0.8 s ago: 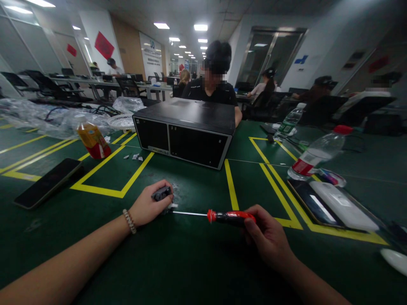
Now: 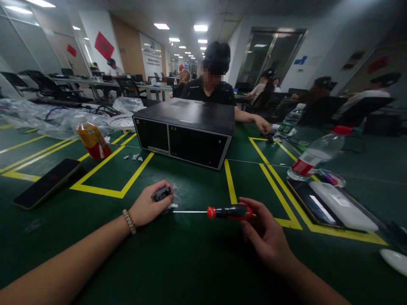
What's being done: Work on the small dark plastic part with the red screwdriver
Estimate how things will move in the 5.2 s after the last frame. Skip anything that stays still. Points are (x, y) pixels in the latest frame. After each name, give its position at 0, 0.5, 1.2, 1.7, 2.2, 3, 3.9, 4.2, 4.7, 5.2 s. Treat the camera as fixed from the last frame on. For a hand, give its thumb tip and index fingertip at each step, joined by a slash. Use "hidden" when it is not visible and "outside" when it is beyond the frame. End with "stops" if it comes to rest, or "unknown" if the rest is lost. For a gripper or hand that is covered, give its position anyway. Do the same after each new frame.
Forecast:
right hand: (240, 220)/(239, 202) (242, 220)/(243, 224) (241, 220)/(239, 205) (241, 218)/(239, 212) (240, 219)/(239, 217) (240, 217)/(238, 216) (241, 219)/(237, 201) (241, 218)/(241, 222) (240, 219)/(238, 218) (240, 222)/(239, 203)

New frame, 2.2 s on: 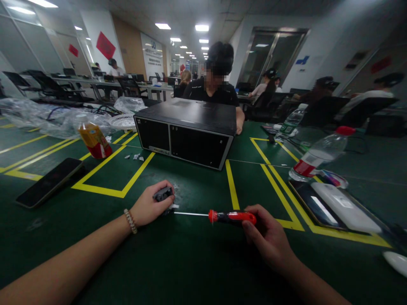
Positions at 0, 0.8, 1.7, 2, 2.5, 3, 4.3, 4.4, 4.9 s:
right hand: (241, 220)/(240, 217) (241, 218)/(239, 216) (242, 220)/(238, 202) (242, 219)/(242, 223) (241, 220)/(239, 219) (241, 223)/(240, 204) (240, 220)/(239, 207) (241, 221)/(240, 205) (243, 218)/(240, 217)

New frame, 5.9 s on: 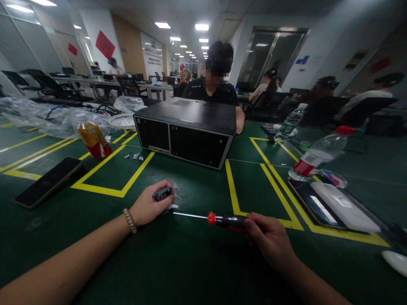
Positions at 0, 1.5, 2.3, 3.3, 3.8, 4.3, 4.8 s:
right hand: (242, 218)/(243, 233) (242, 217)/(238, 219) (243, 220)/(240, 205) (243, 214)/(238, 207) (246, 215)/(240, 207) (243, 219)/(239, 221) (240, 226)/(239, 207)

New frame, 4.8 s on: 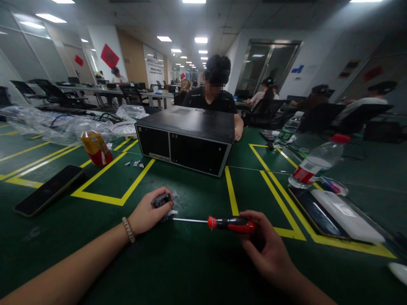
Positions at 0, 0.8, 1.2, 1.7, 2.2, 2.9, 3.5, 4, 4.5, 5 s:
right hand: (240, 235)/(239, 215) (241, 227)/(242, 214) (241, 229)/(238, 212) (242, 225)/(236, 220) (243, 225)/(241, 220) (242, 234)/(238, 215) (241, 229)/(235, 222) stops

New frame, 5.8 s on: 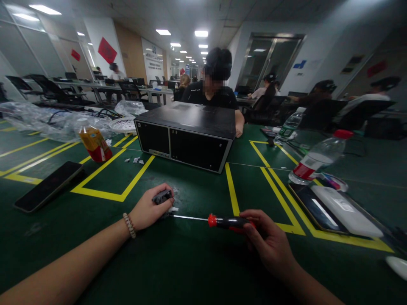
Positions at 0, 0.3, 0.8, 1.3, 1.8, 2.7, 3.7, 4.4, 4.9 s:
right hand: (243, 221)/(240, 218) (242, 222)/(242, 212) (241, 224)/(242, 211) (242, 224)/(242, 209) (241, 224)/(242, 209) (242, 226)/(242, 211) (243, 222)/(242, 220) (243, 228)/(245, 211) (243, 222)/(245, 215)

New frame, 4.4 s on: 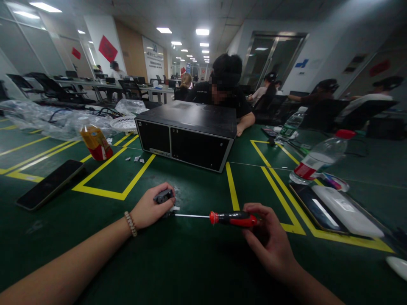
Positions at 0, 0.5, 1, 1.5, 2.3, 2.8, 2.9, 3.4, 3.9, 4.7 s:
right hand: (244, 227)/(246, 210) (244, 222)/(245, 215) (246, 223)/(243, 215) (245, 221)/(242, 219) (246, 224)/(244, 211) (245, 222)/(244, 212) (244, 225)/(244, 211) (244, 221)/(244, 219) (246, 224)/(249, 237) (246, 227)/(241, 209)

